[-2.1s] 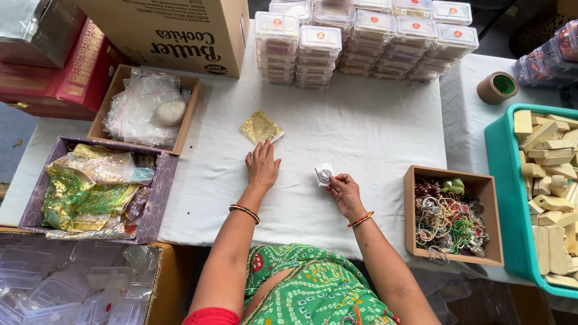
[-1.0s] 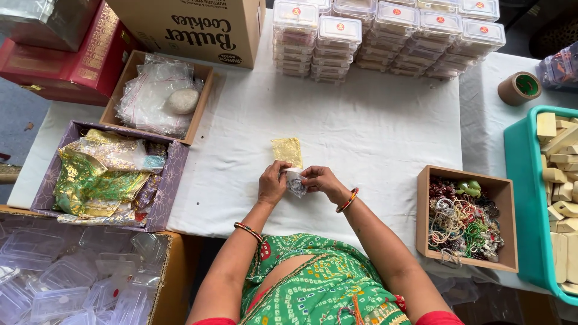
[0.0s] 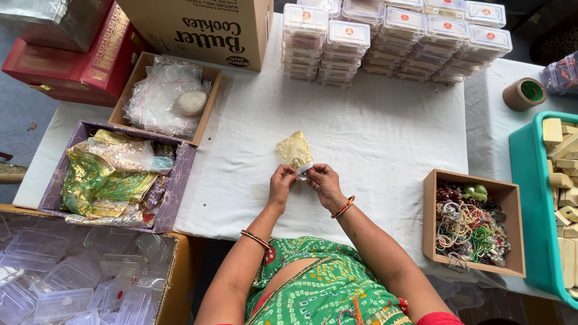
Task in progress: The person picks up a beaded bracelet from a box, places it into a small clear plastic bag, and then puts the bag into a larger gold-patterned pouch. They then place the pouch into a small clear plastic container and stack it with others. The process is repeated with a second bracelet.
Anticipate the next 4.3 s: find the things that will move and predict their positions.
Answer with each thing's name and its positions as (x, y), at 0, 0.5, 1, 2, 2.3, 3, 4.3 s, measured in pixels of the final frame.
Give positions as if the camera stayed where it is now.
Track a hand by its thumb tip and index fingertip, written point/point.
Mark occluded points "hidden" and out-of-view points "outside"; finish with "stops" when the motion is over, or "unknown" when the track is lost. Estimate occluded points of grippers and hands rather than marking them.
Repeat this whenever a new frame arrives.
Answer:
gold-patterned pouch: (294, 151) (295, 160) (295, 161) (300, 156) (299, 156) (301, 163) (302, 165)
left hand: (294, 173)/(293, 170) (300, 169)/(279, 155) (300, 172)/(278, 147) (291, 180)/(292, 176) (290, 179)/(290, 176) (292, 183)/(295, 176) (293, 158)/(291, 160)
right hand: (311, 170)/(314, 166) (309, 172)/(315, 167) (306, 174)/(311, 163) (309, 167)/(304, 162) (299, 180)/(301, 163) (314, 179)/(308, 174) (305, 165)/(310, 156)

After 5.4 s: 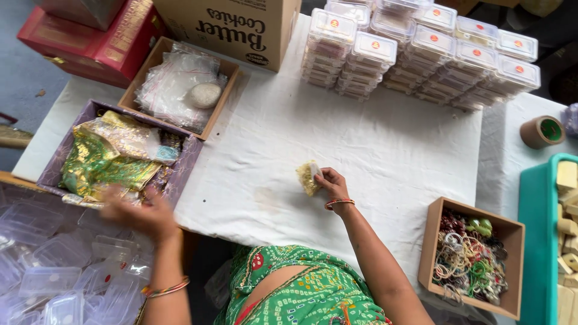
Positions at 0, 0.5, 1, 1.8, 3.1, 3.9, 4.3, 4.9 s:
gold-patterned pouch: (309, 178) (312, 175) (313, 177) (343, 183) (316, 177) hidden hidden hidden
small clear plastic lidded container: hidden hidden (52, 235) (315, 173) (317, 175) (319, 179) (316, 179) (309, 178)
left hand: (155, 187)/(120, 187) (167, 244)/(151, 233) (89, 242)/(78, 230) (306, 163)/(295, 147) (305, 177)/(301, 162) (309, 196)/(317, 180) (298, 185)/(314, 178) (296, 188)/(306, 168)
right hand: (315, 176)/(314, 174) (321, 174)/(320, 170) (321, 176)/(320, 173) (353, 186)/(354, 182) (313, 195)/(320, 187) (324, 199)/(330, 178) (319, 195)/(328, 179) (315, 195)/(323, 183)

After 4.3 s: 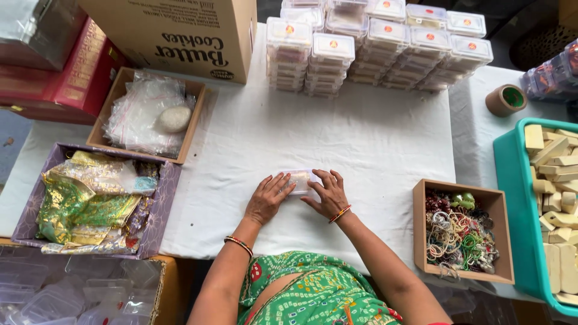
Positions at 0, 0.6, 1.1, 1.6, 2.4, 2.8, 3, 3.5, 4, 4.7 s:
small clear plastic lidded container: (297, 182) (290, 183) (310, 167) (413, 30) (423, 14) (423, 11) (418, 14) (395, 11) (389, 7) outside
left hand: (281, 192)/(294, 182) (279, 195)/(284, 173) (287, 192)/(280, 169) (280, 187)/(275, 168) (281, 186)/(280, 176) (281, 187)/(280, 177) (282, 186)/(280, 176) (282, 187)/(280, 177) (281, 188)/(280, 180) (289, 182)/(283, 163)
right hand: (303, 198)/(309, 181) (299, 198)/(305, 185) (315, 180)/(317, 165) (409, 49)/(417, 36) (433, 28)/(430, 20) (426, 25)/(433, 17) (419, 26)/(426, 18) (396, 22)/(400, 17) (395, 24)/(402, 6) (459, 175)/(467, 172)

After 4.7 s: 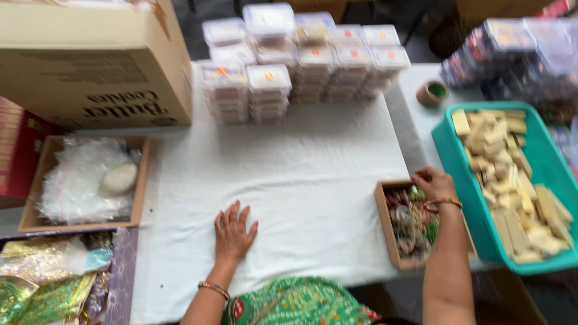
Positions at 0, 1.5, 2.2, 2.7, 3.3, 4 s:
silver and maroon beaded bracelet: hidden (433, 190) (305, 197) (284, 208) (286, 215) (284, 217)
left hand: (257, 225)/(246, 207) (272, 221)/(267, 209) (277, 212)/(278, 209) (254, 217)/(251, 208) (266, 214)/(261, 211) (273, 207)/(277, 220)
right hand: (412, 176)/(417, 171) (436, 180)/(433, 177) (357, 167)/(357, 167) (323, 184)/(329, 171) (270, 213)/(272, 210) (281, 212)/(280, 211)

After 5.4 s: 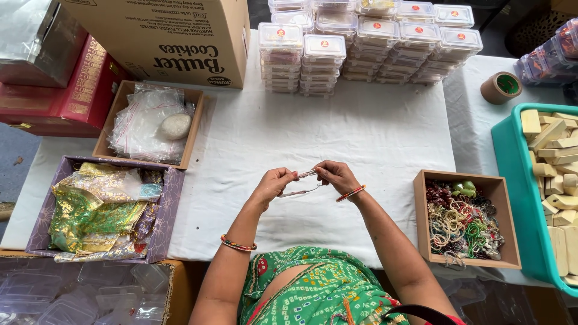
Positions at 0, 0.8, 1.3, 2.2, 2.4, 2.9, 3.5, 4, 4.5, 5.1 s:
silver and maroon beaded bracelet: (303, 183) (302, 181) (299, 183) (307, 187) (305, 182) (289, 170) (302, 182) (294, 169) (295, 175) (296, 173)
left hand: (296, 171)/(296, 182) (295, 171)/(295, 175) (290, 160)/(299, 165) (299, 176)/(308, 181) (299, 173)/(308, 168) (291, 180)/(293, 164) (301, 174)/(302, 179) (300, 172)/(304, 161) (301, 181)/(304, 181) (304, 179)/(306, 179)
right hand: (317, 170)/(313, 171) (312, 178)/(315, 176) (302, 178)/(304, 178) (308, 172)/(310, 174) (307, 169)/(306, 173) (300, 186)/(298, 180) (308, 174)/(308, 173) (303, 179)/(307, 176) (306, 183)/(303, 180) (315, 172)/(310, 167)

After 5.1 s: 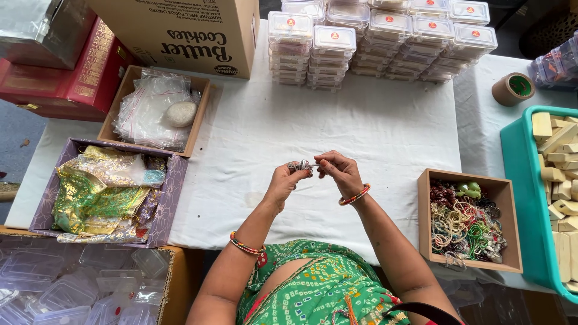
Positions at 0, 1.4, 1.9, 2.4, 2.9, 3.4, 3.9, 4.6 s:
silver and maroon beaded bracelet: (301, 166) (302, 185) (315, 186) (314, 178) (315, 181) (313, 178) stops
left hand: (309, 172)/(311, 173) (310, 193)/(310, 191) (313, 196)/(317, 191) (314, 182)/(316, 176) (314, 186)/(316, 177) (308, 181)/(306, 175) (311, 175)/(311, 169) (301, 167)/(305, 168)
right hand: (320, 165)/(315, 161) (309, 193)/(306, 188) (314, 197)/(307, 175) (313, 184)/(313, 170) (312, 187)/(312, 175) (310, 184)/(312, 173) (316, 175)/(316, 168) (311, 176)/(313, 170)

